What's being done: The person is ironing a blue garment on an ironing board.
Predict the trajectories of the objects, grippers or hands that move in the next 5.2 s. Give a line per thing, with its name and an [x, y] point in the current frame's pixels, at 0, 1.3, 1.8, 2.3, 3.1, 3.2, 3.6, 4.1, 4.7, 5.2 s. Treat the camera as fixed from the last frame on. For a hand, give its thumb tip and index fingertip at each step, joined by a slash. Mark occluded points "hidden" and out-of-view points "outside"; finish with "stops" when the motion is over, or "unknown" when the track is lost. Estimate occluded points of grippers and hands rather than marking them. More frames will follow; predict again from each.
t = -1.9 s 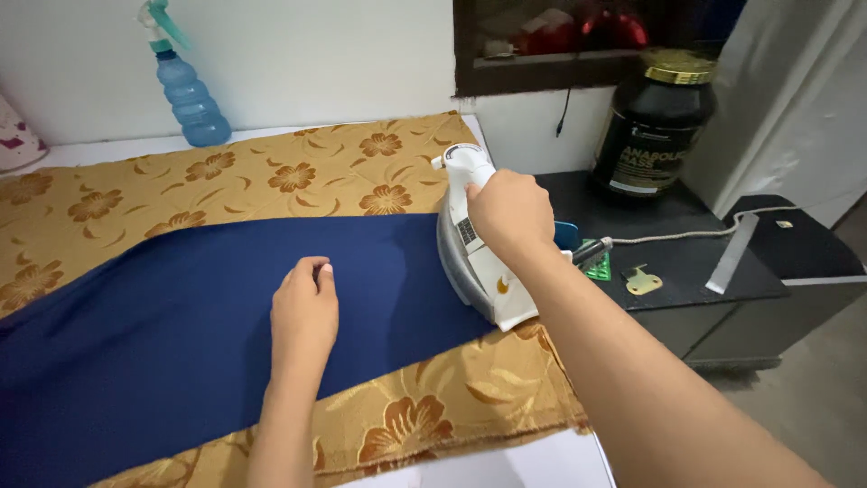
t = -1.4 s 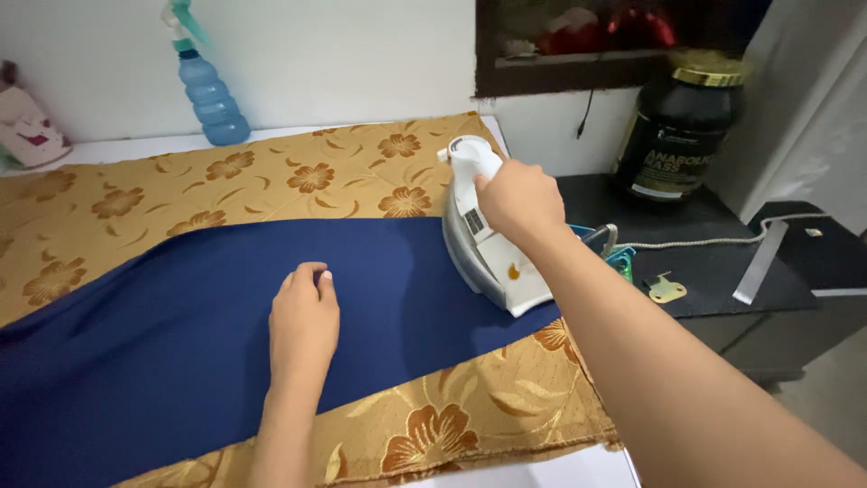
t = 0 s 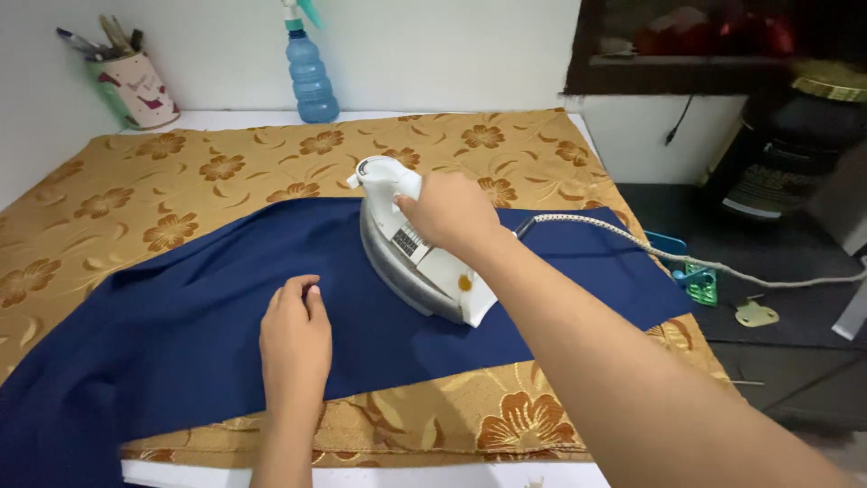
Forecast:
white clothes iron: [417, 247] [508, 208] [474, 107] [552, 115] [526, 117] stops
left hand: [311, 286]/[310, 280] [340, 206]/[338, 202] [350, 195]/[347, 192] [376, 208]/[372, 206] [479, 319]/[450, 292] [494, 333]/[454, 299] [508, 343]/[467, 315] [525, 345]/[482, 314] [523, 347]/[482, 318] [526, 355]/[489, 335]
right hand: [398, 202]/[430, 207] [505, 175]/[528, 171] [509, 101]/[513, 101] [567, 143]/[574, 155] [584, 340]/[619, 303] [588, 352]/[623, 315] [601, 364]/[629, 332] [612, 366]/[641, 342] [608, 364]/[633, 339] [615, 383]/[630, 348]

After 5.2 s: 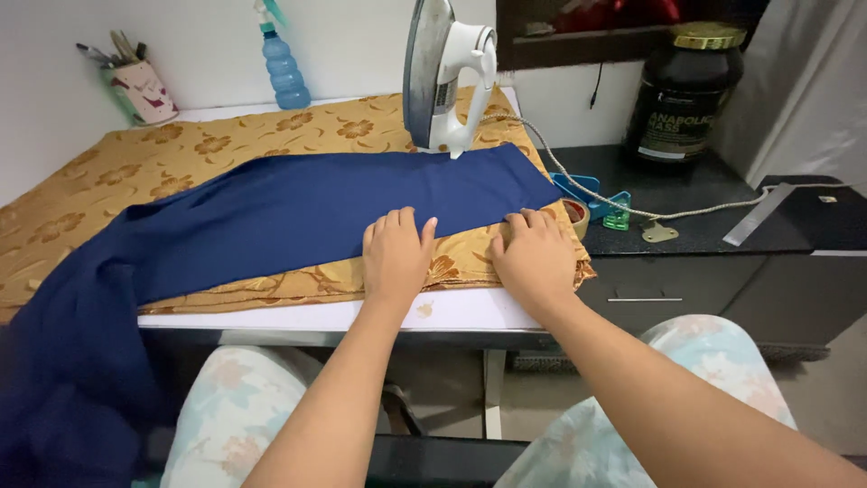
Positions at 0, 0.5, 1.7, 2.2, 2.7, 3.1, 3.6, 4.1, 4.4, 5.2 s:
left hand: [434, 221]/[411, 215] [461, 230]/[441, 233] [410, 224]/[397, 206] [407, 226]/[389, 206] [408, 206]/[386, 212] [427, 200]/[412, 209] [435, 215]/[415, 217] [443, 216]/[422, 215] [440, 217]/[422, 216] [432, 236]/[417, 230]
right hand: [498, 237]/[513, 218] [499, 245]/[507, 224] [490, 226]/[486, 203] [505, 236]/[485, 210] [487, 249]/[474, 212] [487, 253]/[478, 214] [481, 239]/[491, 210] [484, 226]/[494, 209] [475, 219]/[491, 208] [476, 207]/[486, 210]

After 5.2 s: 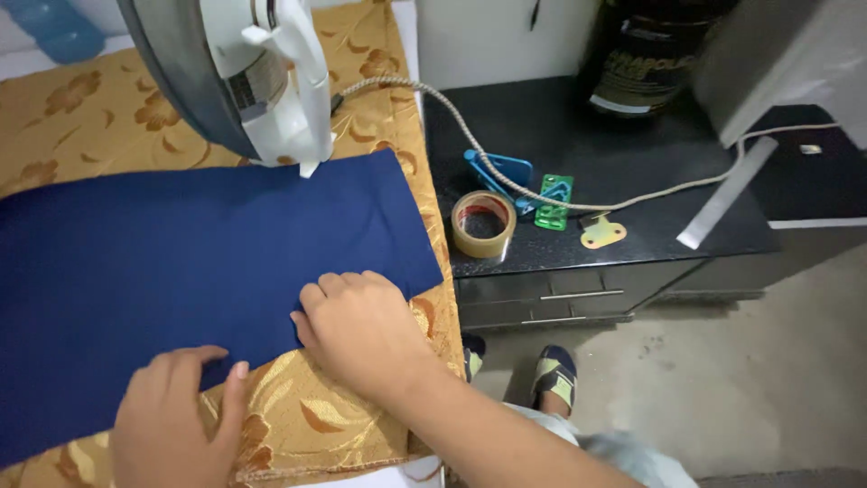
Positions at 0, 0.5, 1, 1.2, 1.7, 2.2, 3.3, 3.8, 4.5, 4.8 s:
white clothes iron: [244, 75] [244, 75] [244, 75] [244, 75] [244, 75] [244, 75] [244, 75] [244, 75] [244, 75] [255, 30]
left hand: [237, 366]/[211, 355] [150, 439]/[119, 425] [178, 434]/[152, 417] [176, 391]/[156, 374] [189, 270]/[151, 280] [206, 228]/[176, 251] [216, 254]/[202, 293] [252, 258]/[227, 291] [290, 239]/[246, 259] [289, 230]/[243, 251]
right hand: [294, 322]/[319, 317] [245, 416]/[271, 398] [282, 430]/[289, 397] [273, 390]/[291, 370] [284, 320]/[269, 256] [233, 255]/[257, 226] [273, 259]/[302, 238] [310, 261]/[309, 244] [319, 181]/[339, 157] [290, 92]/[323, 77]

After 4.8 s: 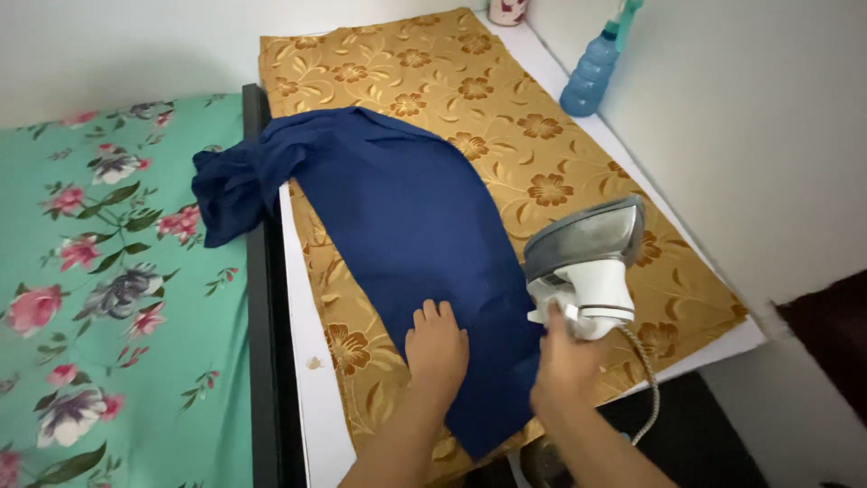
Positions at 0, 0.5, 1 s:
white clothes iron: [585, 268] [588, 260] [611, 233]
right hand: [547, 308]/[582, 313] [583, 303]/[594, 297] [602, 272]/[615, 266]

